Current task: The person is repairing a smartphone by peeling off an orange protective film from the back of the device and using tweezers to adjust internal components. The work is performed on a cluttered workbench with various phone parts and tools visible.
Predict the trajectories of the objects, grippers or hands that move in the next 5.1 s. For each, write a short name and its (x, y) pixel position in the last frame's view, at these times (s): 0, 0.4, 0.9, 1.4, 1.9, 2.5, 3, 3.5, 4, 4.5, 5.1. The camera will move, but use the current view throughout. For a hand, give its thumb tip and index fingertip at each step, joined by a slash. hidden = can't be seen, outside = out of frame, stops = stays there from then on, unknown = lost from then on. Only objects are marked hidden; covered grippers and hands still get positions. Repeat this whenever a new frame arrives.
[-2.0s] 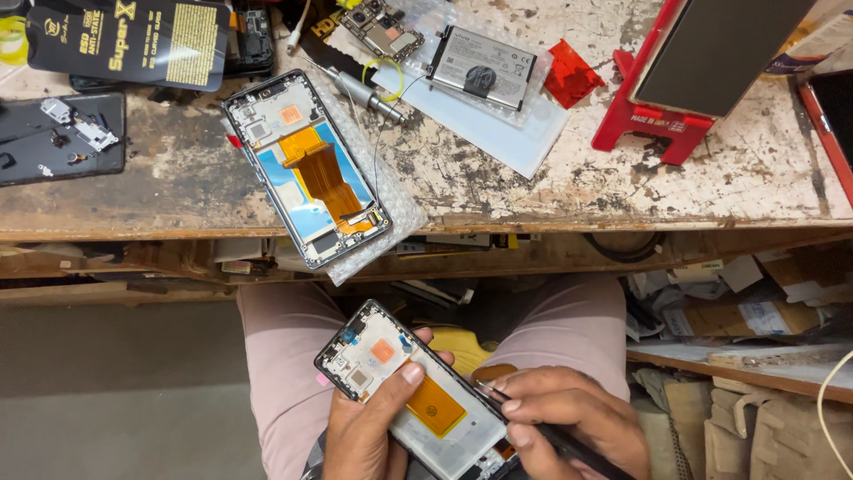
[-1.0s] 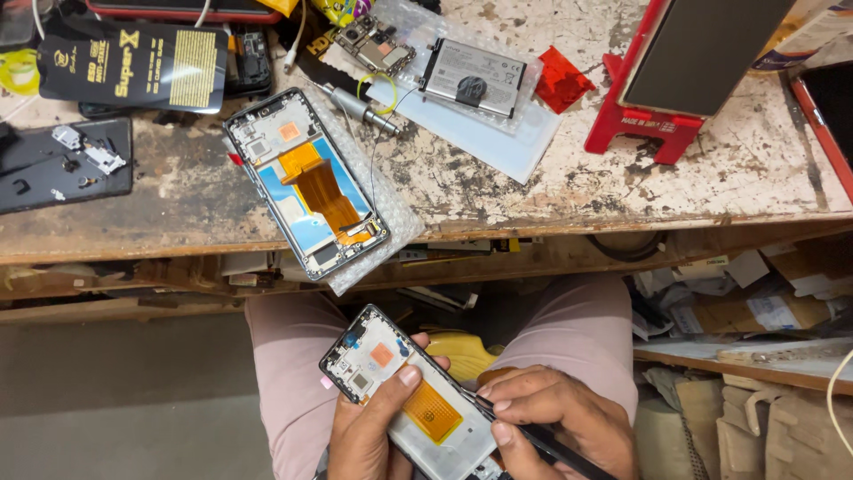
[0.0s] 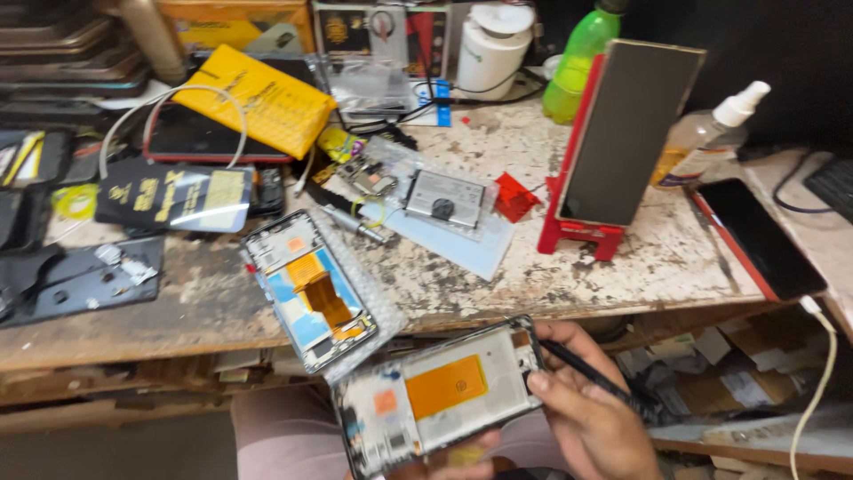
phone frame with silver back and orange patch: (437, 396) (480, 457) (454, 454) (454, 455) (455, 462) (459, 465) (460, 467) (461, 461) (469, 466) (470, 477) outside
black tweezers: (586, 369) (550, 369) (573, 388) (603, 412) (603, 453) (604, 460) (603, 455) (615, 407) (578, 406) (563, 400) (560, 396)
left hand: (381, 404)/(448, 362) (365, 433)/(474, 406) (383, 410)/(463, 375) (393, 412)/(464, 378) (396, 420)/(466, 388) (400, 425)/(470, 393) (401, 427)/(469, 397) (401, 438)/(470, 398) (406, 453)/(468, 394) (415, 457)/(477, 413) (420, 453)/(476, 415)
right hand: (537, 379)/(535, 334) (507, 398)/(492, 368) (560, 360)/(506, 339) (549, 404)/(542, 381) (533, 433)/(541, 431) (521, 433)/(536, 431) (522, 429)/(533, 427) (558, 393)/(540, 375) (522, 427)/(515, 409) (505, 436)/(518, 412) (508, 436)/(516, 410)

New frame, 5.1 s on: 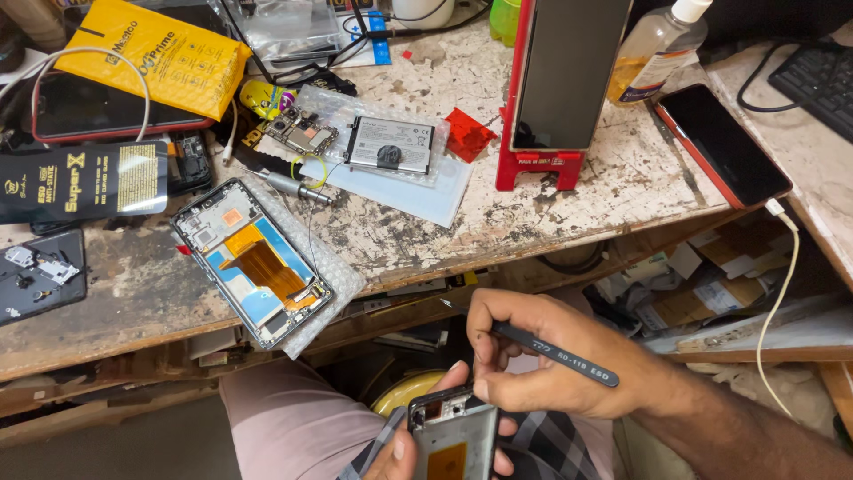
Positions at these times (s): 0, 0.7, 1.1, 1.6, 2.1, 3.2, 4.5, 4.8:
phone frame with silver back and orange patch: (453, 440) (440, 428) (443, 428) (444, 427) (436, 424) (431, 414) stops
black tweezers: (536, 345) (545, 339) (490, 386) (496, 379) (548, 361) (531, 335) (517, 323) (528, 319)
left hand: (399, 418)/(457, 370) (378, 399)/(437, 351) (382, 400)/(441, 348) (388, 396)/(442, 350) (373, 398)/(438, 345) (369, 393)/(435, 340) (369, 378)/(434, 331) (369, 371)/(432, 327)
right hand: (483, 394)/(490, 365) (486, 362)/(489, 338) (477, 411)/(461, 373) (474, 405)/(472, 374) (496, 361)/(521, 350) (469, 358)/(479, 327) (451, 347)/(475, 317) (461, 335)/(476, 309)

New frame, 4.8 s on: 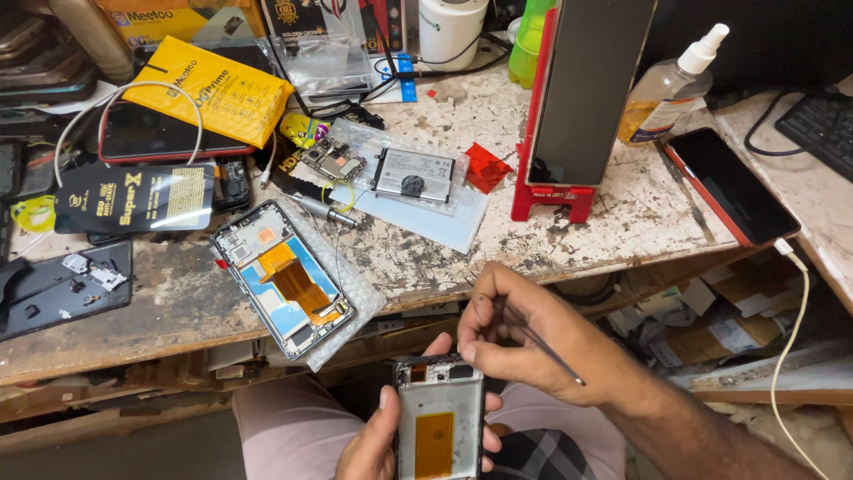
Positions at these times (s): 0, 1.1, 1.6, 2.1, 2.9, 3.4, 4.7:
phone frame with silver back and orange patch: (439, 421) (440, 418) (441, 417) (436, 416) (428, 408) (432, 416) (414, 356)
black tweezers: (536, 337) (505, 370) (504, 364) (548, 323) (519, 344) (517, 344) (529, 292)
left hand: (382, 383)/(444, 344) (385, 382)/(439, 343) (386, 378)/(439, 342) (379, 375)/(436, 335) (370, 375)/(426, 336) (380, 385)/(434, 348) (358, 317)/(438, 309)
right hand: (471, 350)/(486, 326) (463, 360)/(471, 350) (468, 352)/(479, 345) (504, 298)/(520, 291) (471, 341)/(489, 324) (466, 351)/(484, 332) (486, 291)/(484, 277)

